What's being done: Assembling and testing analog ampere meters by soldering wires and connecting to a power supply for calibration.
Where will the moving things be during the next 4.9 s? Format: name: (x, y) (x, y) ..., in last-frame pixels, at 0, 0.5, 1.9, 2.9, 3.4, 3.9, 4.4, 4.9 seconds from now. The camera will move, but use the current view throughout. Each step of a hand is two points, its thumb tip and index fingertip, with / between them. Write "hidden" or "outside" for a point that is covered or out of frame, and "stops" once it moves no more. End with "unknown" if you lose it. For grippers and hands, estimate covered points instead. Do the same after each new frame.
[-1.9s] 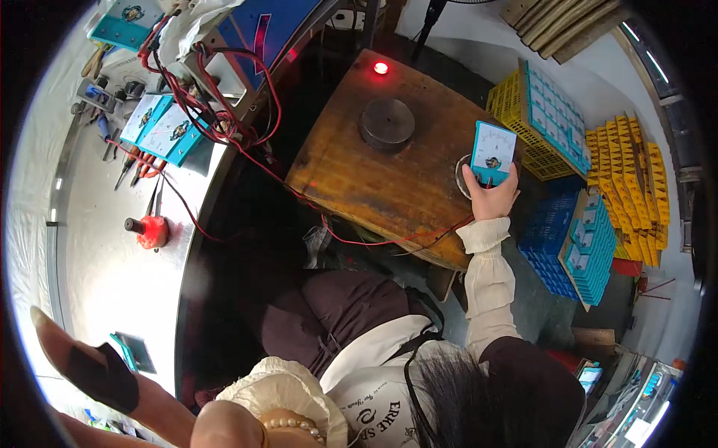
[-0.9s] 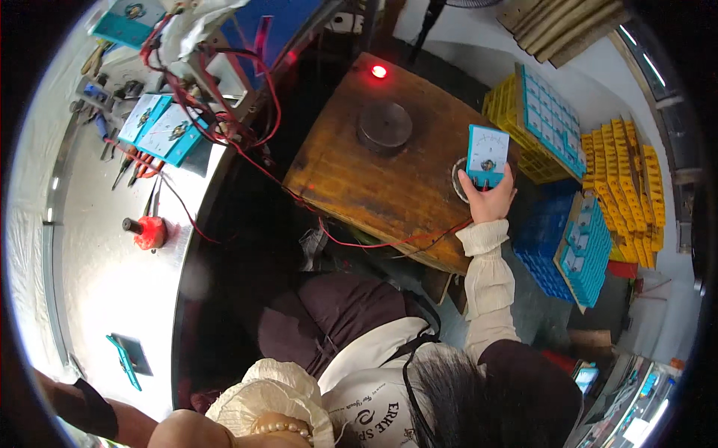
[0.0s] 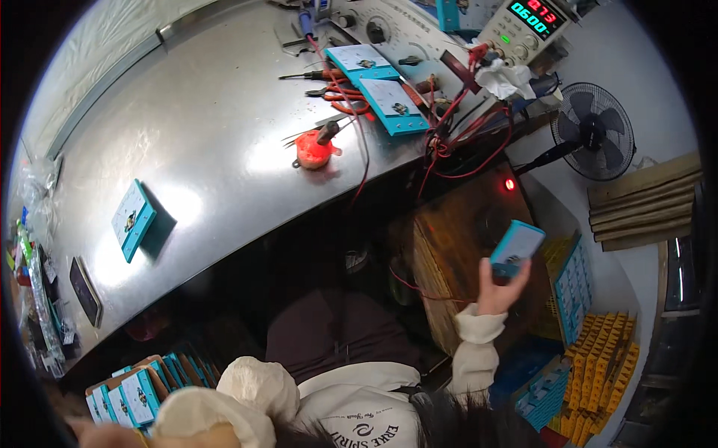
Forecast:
teal analog ammeter: (515, 250) (254, 274) (300, 260) (203, 309) hidden hidden hidden hidden
test leads with red and black clips: (417, 318) (295, 317) (332, 314) (325, 302) (277, 369) (320, 288) hidden hidden
right hand: (484, 263)/(527, 257) (285, 327)/(301, 252) (350, 290)/(349, 259) (315, 312)/(313, 300) (281, 379)/(267, 364) (318, 299)/(307, 279) (263, 202)/(259, 207) (237, 198)/(238, 189)

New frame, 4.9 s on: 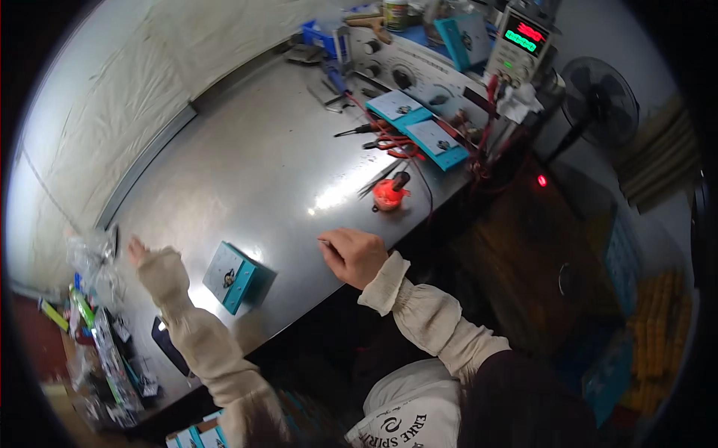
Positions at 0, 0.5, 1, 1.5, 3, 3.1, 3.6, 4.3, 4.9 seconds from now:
test leads with red and black clips: hidden hidden (400, 366) (516, 268) hidden hidden hidden hidden hidden
left hand: (163, 253)/(136, 236) (190, 305)/(200, 299) (195, 289)/(205, 284) (194, 289)/(209, 284) (231, 286)/(201, 291) (229, 290)/(201, 291) (166, 255)/(174, 258) (154, 215)/(147, 217) (119, 220)/(110, 224)
right hand: (328, 245)/(327, 238) (323, 251)/(323, 246) (420, 370)/(417, 352) (527, 285)/(525, 279) (396, 348)/(383, 336) (383, 325)/(369, 310) (305, 270)/(301, 265) (342, 235)/(337, 231) (398, 250)/(383, 242)

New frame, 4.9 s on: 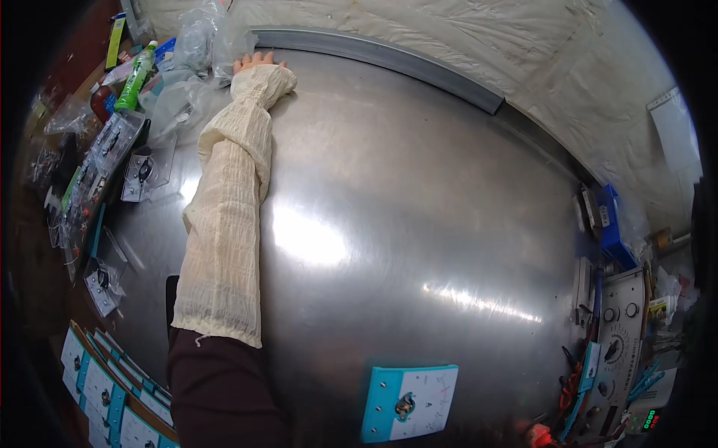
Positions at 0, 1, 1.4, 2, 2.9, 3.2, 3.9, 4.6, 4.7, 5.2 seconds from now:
left hand: (286, 61)/(271, 51) (282, 82)/(272, 80) (293, 119)/(281, 111) (290, 244)/(277, 215) (322, 151)/(302, 132) (301, 68)/(282, 63) (256, 61)/(252, 61) (270, 67)/(265, 53) stops
right hand: (478, 441)/(479, 428) (474, 440)/(478, 433) (473, 426)/(483, 420) (479, 411)/(490, 402) (465, 202)/(464, 196) (455, 217)/(456, 212) (455, 229)/(455, 222) stops

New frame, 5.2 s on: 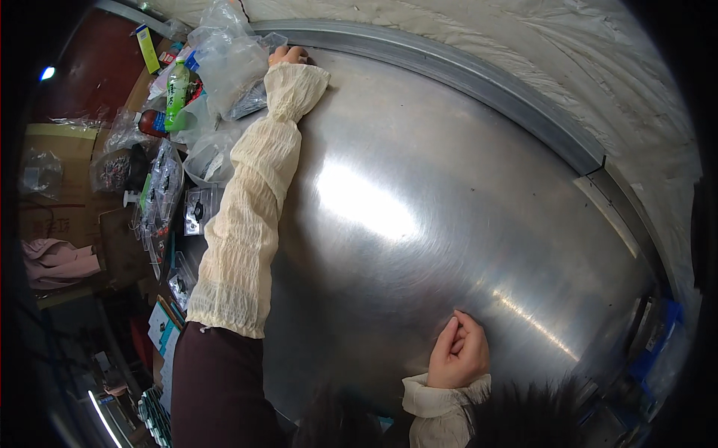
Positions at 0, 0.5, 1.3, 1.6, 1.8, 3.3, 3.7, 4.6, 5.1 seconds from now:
teal analog ammeter: (385, 423) (385, 423) (385, 423) (385, 423) (385, 423) (385, 423) (385, 423) outside outside
left hand: (316, 69)/(307, 54) (312, 57)/(306, 46) (315, 51)/(311, 47) (317, 50)/(308, 48) (319, 60)/(312, 62) outside outside outside/(362, 441) outside
right hand: (456, 320)/(459, 314) (457, 322)/(460, 314) (457, 321)/(460, 316) (455, 317)/(459, 311) (453, 315)/(457, 310) outside outside outside outside

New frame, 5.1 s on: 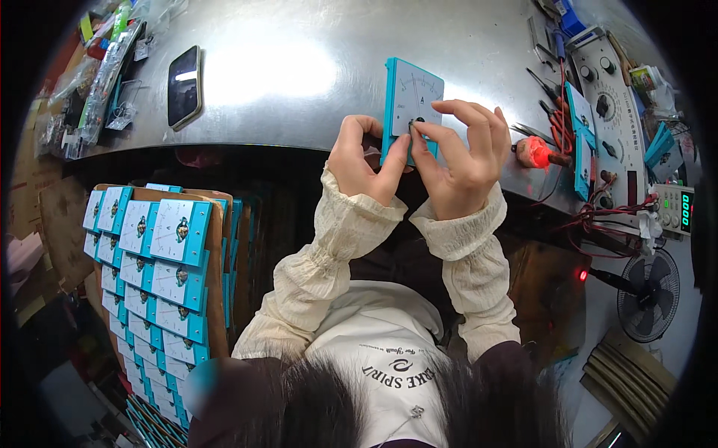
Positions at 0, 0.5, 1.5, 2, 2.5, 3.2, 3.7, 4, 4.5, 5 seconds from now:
small black and orange screwdriver: (546, 90) (546, 90) (554, 79) (463, 105) (448, 105) (447, 108) (446, 105) (447, 105) (448, 107) (432, 110)
left hand: (404, 139)/(380, 126) (400, 132)/(383, 112) (406, 109)/(388, 92) (403, 108)/(384, 90) (406, 108)/(386, 91) (408, 109)/(387, 92) (408, 110)/(386, 93) (407, 110)/(388, 94) (407, 110)/(386, 94) (399, 115)/(385, 92)
right hand: (422, 136)/(427, 132) (425, 140)/(421, 128) (551, 74)/(552, 64) (493, 110)/(489, 99) (482, 111)/(472, 102) (479, 113)/(474, 105) (479, 111)/(475, 103) (480, 112)/(474, 104) (472, 114)/(477, 106) (458, 114)/(474, 108)

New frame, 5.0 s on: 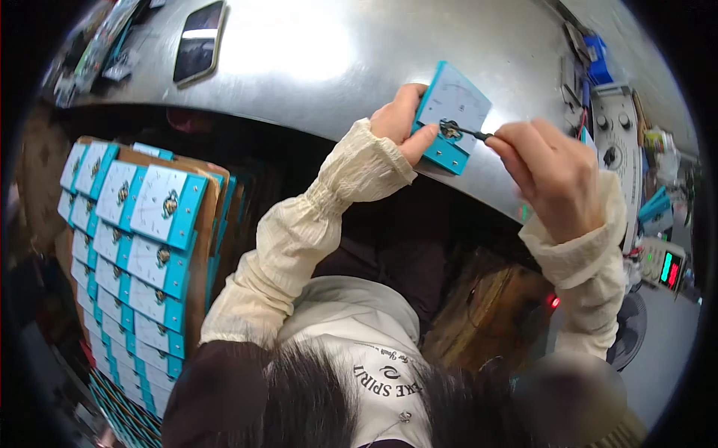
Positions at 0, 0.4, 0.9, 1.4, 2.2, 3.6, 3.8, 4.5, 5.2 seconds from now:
teal analog ammeter: (452, 116) (456, 112) (457, 111) (452, 110) (439, 102) (433, 89) (431, 89) (337, 93) hidden
small black and orange screwdriver: (482, 137) (488, 134) (486, 137) (485, 143) (487, 144) (461, 136) (465, 137) (499, 130) (484, 128)
left hand: (430, 125)/(417, 96) (435, 129)/(421, 94) (435, 132)/(422, 94) (435, 132)/(422, 94) (426, 127)/(406, 88) (423, 121)/(400, 85) (425, 122)/(405, 86) (322, 138)/(296, 99) (67, 252)/(68, 256)
right hand: (500, 145)/(518, 144) (509, 146)/(513, 134) (505, 149)/(513, 141) (493, 154)/(519, 152) (500, 160)/(509, 145) (474, 157)/(481, 163) (462, 139)/(459, 157) (491, 139)/(505, 111) (479, 209)/(489, 182)

